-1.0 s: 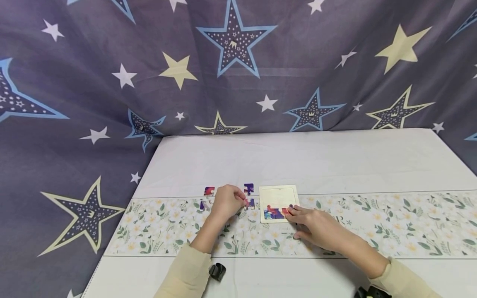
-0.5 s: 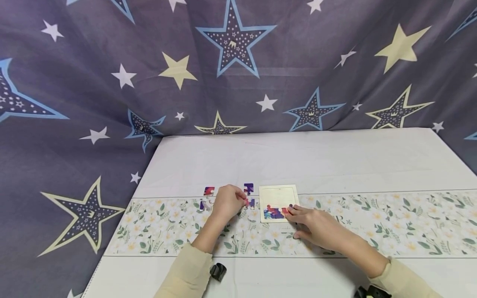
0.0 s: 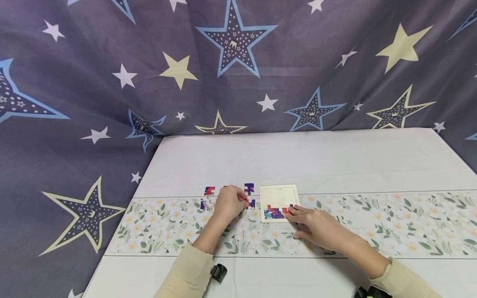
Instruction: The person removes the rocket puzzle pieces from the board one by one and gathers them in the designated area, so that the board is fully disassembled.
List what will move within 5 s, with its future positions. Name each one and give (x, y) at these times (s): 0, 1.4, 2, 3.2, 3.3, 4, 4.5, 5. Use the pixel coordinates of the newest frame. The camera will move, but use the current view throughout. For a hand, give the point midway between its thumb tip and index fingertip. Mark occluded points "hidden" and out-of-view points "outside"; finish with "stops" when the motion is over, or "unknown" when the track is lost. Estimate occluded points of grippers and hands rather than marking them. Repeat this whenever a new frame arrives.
red and teal puzzle piece: (268, 214) (270, 212) (270, 212) (272, 208) (272, 208) (270, 211) (263, 208) (251, 205)
left hand: (243, 201) (265, 211) (265, 211) (271, 209) (270, 209) (266, 206) (256, 204) (244, 200)

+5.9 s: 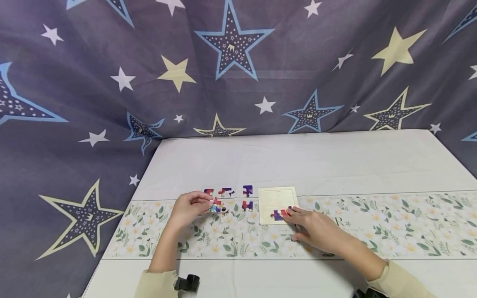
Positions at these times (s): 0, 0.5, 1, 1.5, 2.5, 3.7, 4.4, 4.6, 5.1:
red and teal puzzle piece: (215, 206) (201, 221) (201, 222) (202, 222) hidden (202, 223) stops
left hand: (208, 201) (194, 217) (194, 219) (194, 219) (214, 209) (267, 212) stops

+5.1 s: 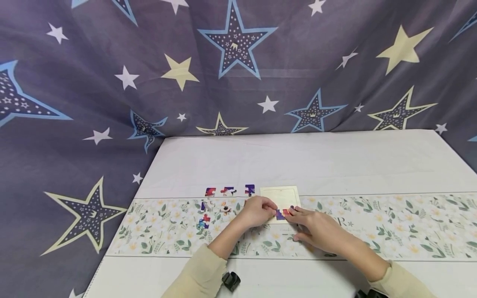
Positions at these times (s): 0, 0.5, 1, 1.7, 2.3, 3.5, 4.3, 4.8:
purple and orange-red puzzle piece: (281, 214) (281, 214) (281, 214) (282, 215) (282, 215) (264, 207) (234, 208) (225, 222)
left hand: (271, 210) (270, 209) (271, 208) (273, 210) (274, 211) (255, 202) (227, 203) (218, 217)

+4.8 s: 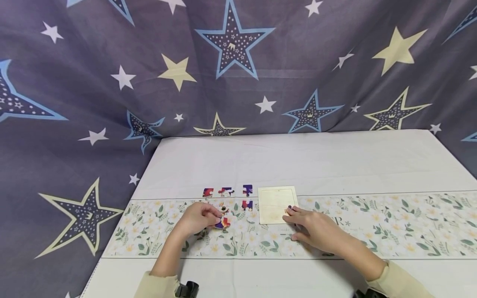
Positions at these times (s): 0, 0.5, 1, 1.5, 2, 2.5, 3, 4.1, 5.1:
left hand: (216, 217) (214, 220) (213, 221) (214, 221) (215, 218) (236, 213) (265, 218) (281, 214) (285, 210)
right hand: (282, 227) (282, 227) (282, 224) (282, 219) (282, 210) stops

